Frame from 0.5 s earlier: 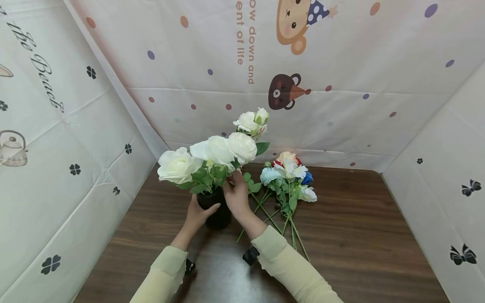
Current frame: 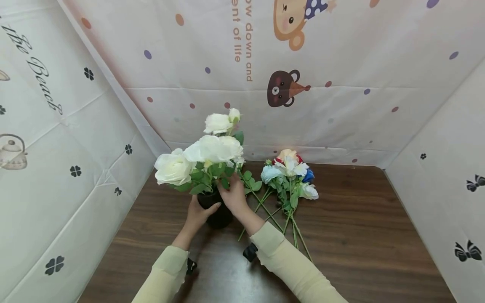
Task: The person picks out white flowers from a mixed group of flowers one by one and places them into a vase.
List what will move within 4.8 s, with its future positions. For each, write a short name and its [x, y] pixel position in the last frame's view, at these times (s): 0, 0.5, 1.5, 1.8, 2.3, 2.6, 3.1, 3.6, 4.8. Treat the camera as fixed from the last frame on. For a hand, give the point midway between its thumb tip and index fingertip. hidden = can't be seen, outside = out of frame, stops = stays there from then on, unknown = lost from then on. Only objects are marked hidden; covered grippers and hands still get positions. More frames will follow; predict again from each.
white peony stem with two blooms and a bud: [224, 141] [221, 141] [207, 142] stops
white rose with leafy stem: [249, 181] [249, 181] [249, 181] [247, 181] [247, 180] [246, 177] [249, 162] [261, 147] [262, 148]
right hand: [216, 181] [218, 176] [250, 188] [255, 198] [257, 199] [258, 195] [258, 188] [264, 183] [234, 169]

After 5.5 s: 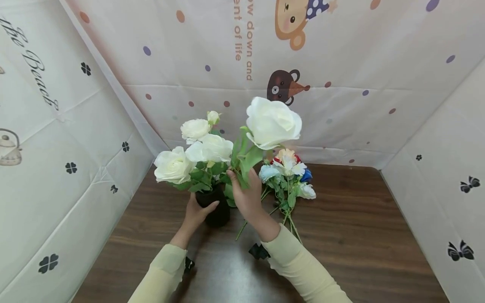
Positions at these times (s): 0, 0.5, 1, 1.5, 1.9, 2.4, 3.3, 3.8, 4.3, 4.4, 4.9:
white rose with leafy stem: [256, 145] [239, 142] [247, 181] [235, 177] [238, 144] [234, 150] stops
right hand: [228, 169] [220, 169] [223, 180] [221, 187] [218, 176] [217, 183] [217, 183] [223, 184] [258, 176] [267, 176] [290, 181]

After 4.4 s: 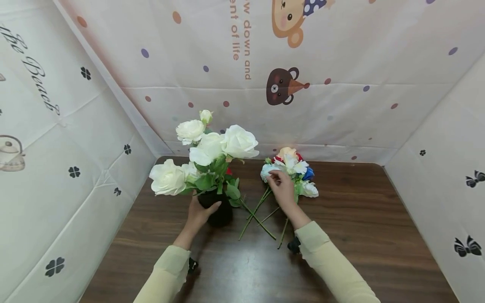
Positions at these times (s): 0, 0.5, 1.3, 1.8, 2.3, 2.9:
white iris with thin stem: [293, 167] [293, 167] [293, 170] [293, 167] [295, 157] [303, 148]
right hand: [269, 176] [292, 180] [292, 187] [294, 184] [295, 170] [299, 158]

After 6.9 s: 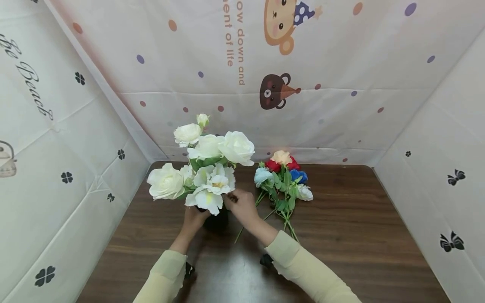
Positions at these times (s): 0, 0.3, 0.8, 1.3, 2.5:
white iris with thin stem: [302, 194] [302, 194] [302, 194] [301, 191] [302, 176]
right hand: [226, 198] [265, 187] [301, 204] [295, 198] [295, 186]

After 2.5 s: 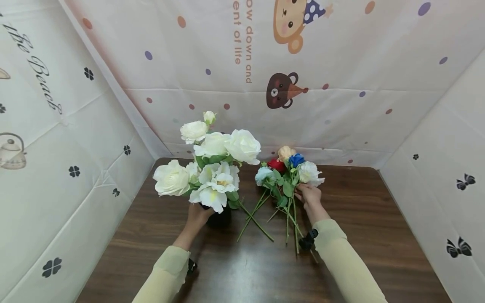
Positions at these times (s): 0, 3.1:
white iris with thin stem: [308, 177] [213, 188]
right hand: [300, 186] [218, 179]

